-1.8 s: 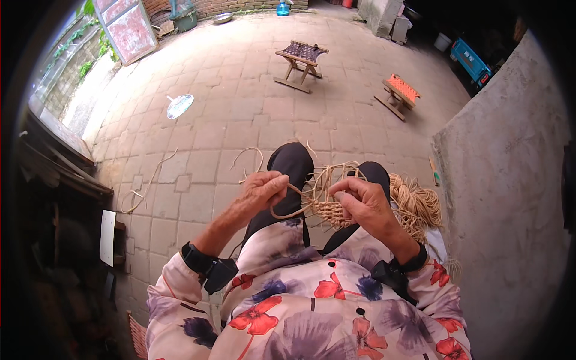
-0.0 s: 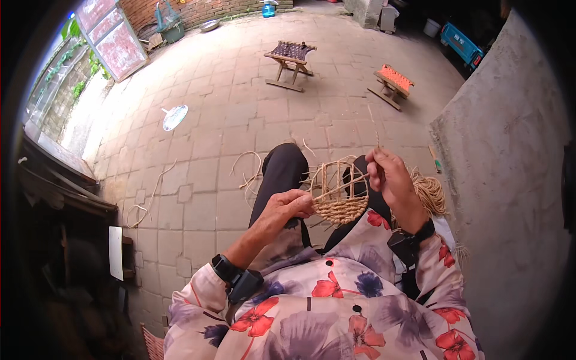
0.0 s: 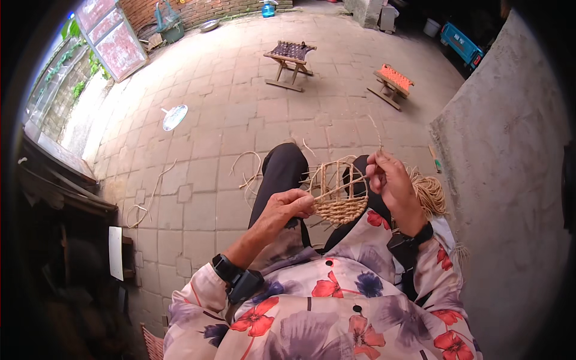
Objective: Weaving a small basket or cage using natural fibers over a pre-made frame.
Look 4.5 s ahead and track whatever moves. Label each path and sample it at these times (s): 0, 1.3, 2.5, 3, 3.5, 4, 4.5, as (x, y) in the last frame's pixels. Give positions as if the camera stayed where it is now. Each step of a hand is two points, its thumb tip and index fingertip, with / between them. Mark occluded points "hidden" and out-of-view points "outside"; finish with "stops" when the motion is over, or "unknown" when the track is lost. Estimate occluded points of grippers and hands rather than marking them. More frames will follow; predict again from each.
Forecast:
small partly woven basket: (339, 193) (323, 202) (339, 200) (333, 199) (342, 201) stops
tan fiber weaving strand: (358, 180) (291, 170) (340, 158) (313, 165) (376, 192) (387, 186) (381, 191)
left hand: (307, 198)/(312, 202) (320, 201)/(322, 203) (335, 198)/(333, 195) (330, 202)/(333, 198) (343, 196)/(342, 191) (349, 196)/(345, 192) (350, 194)/(343, 191)
right hand: (376, 148)/(366, 157) (326, 192)/(322, 176) (341, 173)/(338, 171) (341, 188)/(343, 177) (385, 186)/(384, 191) (367, 201)/(375, 196) (352, 204)/(350, 201)

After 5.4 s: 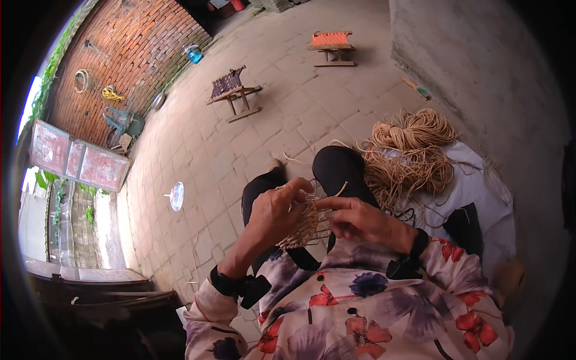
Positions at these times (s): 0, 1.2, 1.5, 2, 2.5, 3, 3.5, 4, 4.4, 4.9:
small partly woven basket: (303, 220) (306, 220) (297, 216) (294, 219) (296, 217) (300, 215) (313, 216) (301, 217) (291, 217) (292, 222)
tan fiber weaving strand: (336, 194) (315, 184) (315, 192) (313, 204) (317, 197) (316, 200) (317, 196) (281, 210) (253, 221) (287, 190)
left hand: (302, 202)/(304, 193) (305, 203)/(307, 186) (314, 210)/(321, 192) (286, 233)/(283, 232) (270, 226)/(265, 222) (295, 221)/(291, 217) (308, 201)/(305, 198) (290, 206)/(289, 204) (269, 224)/(269, 226) (284, 210)/(284, 180)
right hand: (332, 217)/(315, 210) (315, 205)/(313, 201) (320, 209)/(315, 201) (319, 204)/(318, 203) (323, 195)/(323, 198) (327, 190)/(322, 195) (328, 203)/(319, 192) (344, 156)/(337, 139) (316, 221)/(299, 210) (302, 235)/(305, 219)

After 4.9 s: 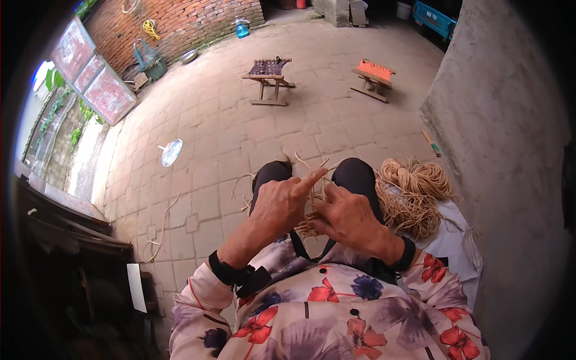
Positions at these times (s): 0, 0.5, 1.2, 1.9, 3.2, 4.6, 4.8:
tan fiber weaving strand: (317, 179) (324, 185) (291, 200) (293, 200) (278, 223) (289, 197) (309, 196)
left hand: (306, 197)/(319, 169) (307, 203)/(318, 172) (272, 202)/(270, 192) (290, 221)/(290, 216) (267, 230)/(266, 227) (295, 206)/(283, 204) (295, 209)/(289, 209)
right hand: (315, 226)/(322, 211) (319, 223)/(321, 211) (313, 207)/(309, 202) (304, 214)/(305, 212) (326, 215)/(314, 210) (292, 194)/(297, 191) (306, 188)/(310, 184)

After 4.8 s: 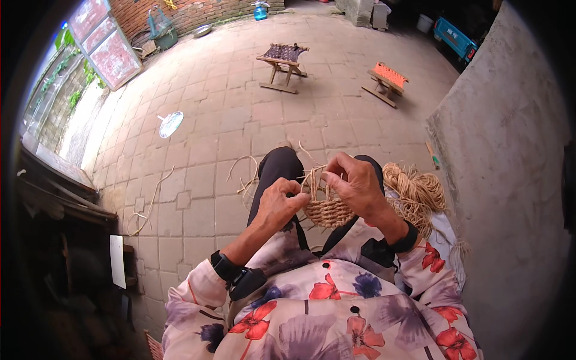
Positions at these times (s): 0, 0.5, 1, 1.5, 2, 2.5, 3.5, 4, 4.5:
left hand: (306, 197)/(299, 196) (311, 197)/(312, 203) (312, 201)/(314, 208) (310, 204)/(313, 205) (323, 190)/(330, 178) (320, 194)/(322, 182) (326, 194)/(321, 188) (322, 200)/(321, 198) (319, 200)/(322, 198)
right hand: (325, 177)/(329, 174) (333, 198)/(331, 193) (314, 205)/(315, 198) (338, 204)/(346, 201) (341, 205)/(344, 201) (337, 192)/(339, 186) (329, 181)/(331, 168) (345, 183)/(342, 177) (339, 200)/(337, 196)

